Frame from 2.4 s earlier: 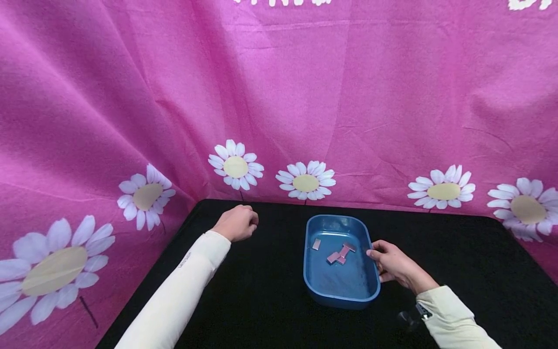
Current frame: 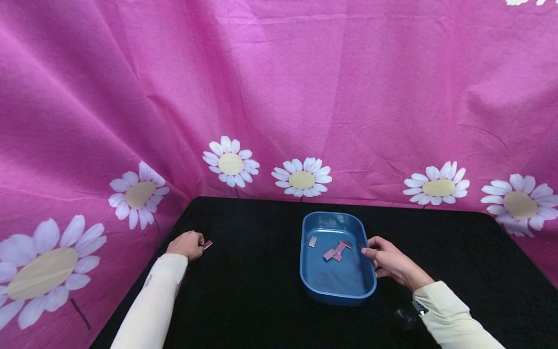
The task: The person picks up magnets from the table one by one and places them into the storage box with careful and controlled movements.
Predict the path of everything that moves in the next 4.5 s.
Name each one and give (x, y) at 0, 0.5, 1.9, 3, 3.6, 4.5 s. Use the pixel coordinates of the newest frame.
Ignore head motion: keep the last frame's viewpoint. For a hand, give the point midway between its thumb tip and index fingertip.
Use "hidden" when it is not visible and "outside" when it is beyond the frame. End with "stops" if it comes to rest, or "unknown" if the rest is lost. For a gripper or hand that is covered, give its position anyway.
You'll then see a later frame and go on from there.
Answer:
small flat metallic magnet: (207, 244) (207, 244) (205, 244) (220, 236) (236, 234) (255, 231)
left hand: (209, 246) (210, 247) (208, 247) (223, 236) (237, 234) (258, 230)

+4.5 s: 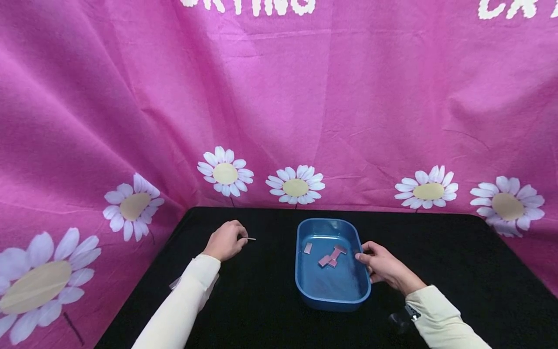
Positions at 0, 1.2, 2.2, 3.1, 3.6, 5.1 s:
small flat metallic magnet: (250, 238) (281, 231) (305, 231) (322, 238) (327, 240) (327, 251)
left hand: (253, 237) (280, 230) (305, 228) (321, 233) (325, 235) (328, 241)

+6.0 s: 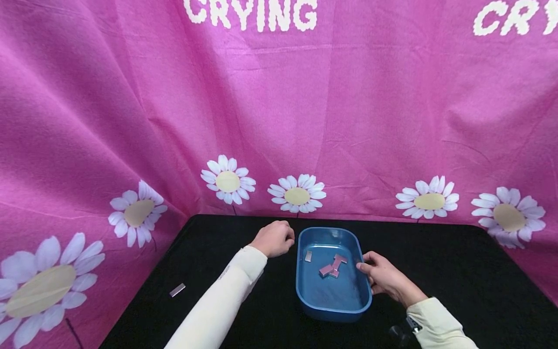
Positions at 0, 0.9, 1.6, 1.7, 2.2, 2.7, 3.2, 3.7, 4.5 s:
left hand: (297, 239) (225, 251) (196, 272) (193, 275) (185, 286) stops

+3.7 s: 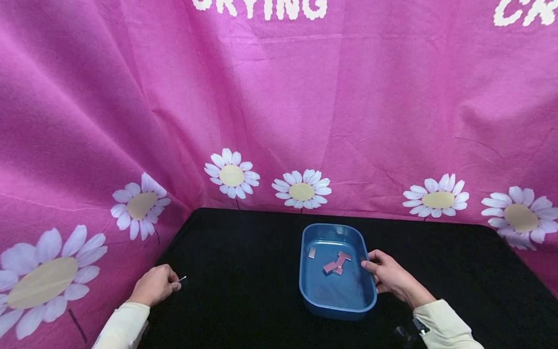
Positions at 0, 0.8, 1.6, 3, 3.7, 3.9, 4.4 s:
small flat metallic magnet: (181, 279) (182, 282) (186, 277) (220, 264) (249, 258) (254, 257) (268, 252)
left hand: (187, 281) (185, 283) (190, 279) (224, 265) (251, 258) (256, 257) (269, 252)

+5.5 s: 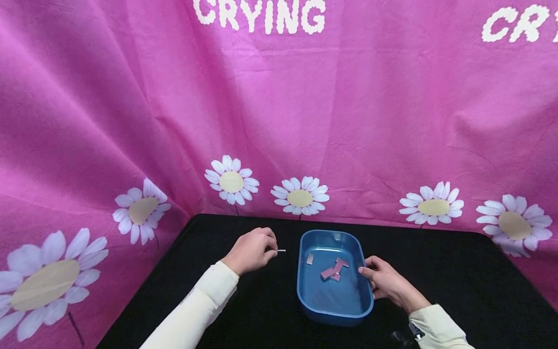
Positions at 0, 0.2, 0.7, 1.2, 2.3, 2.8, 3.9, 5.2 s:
small flat metallic magnet: (280, 250) (287, 247) (298, 242) (310, 238) (319, 239) (327, 244) (334, 258) hidden
left hand: (281, 250) (287, 247) (297, 241) (307, 237) (317, 237) (324, 241) (331, 251) (330, 244)

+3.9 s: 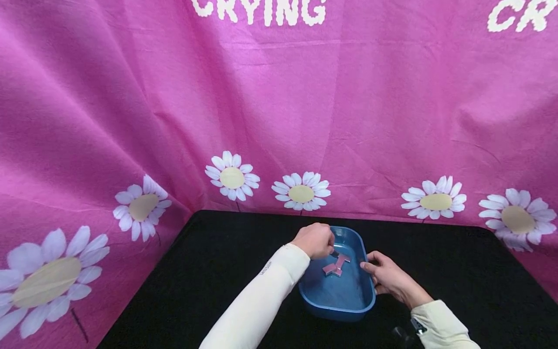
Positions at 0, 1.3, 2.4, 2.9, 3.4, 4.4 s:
left hand: (332, 247) (331, 240) (294, 253) (292, 260) (290, 263) unknown

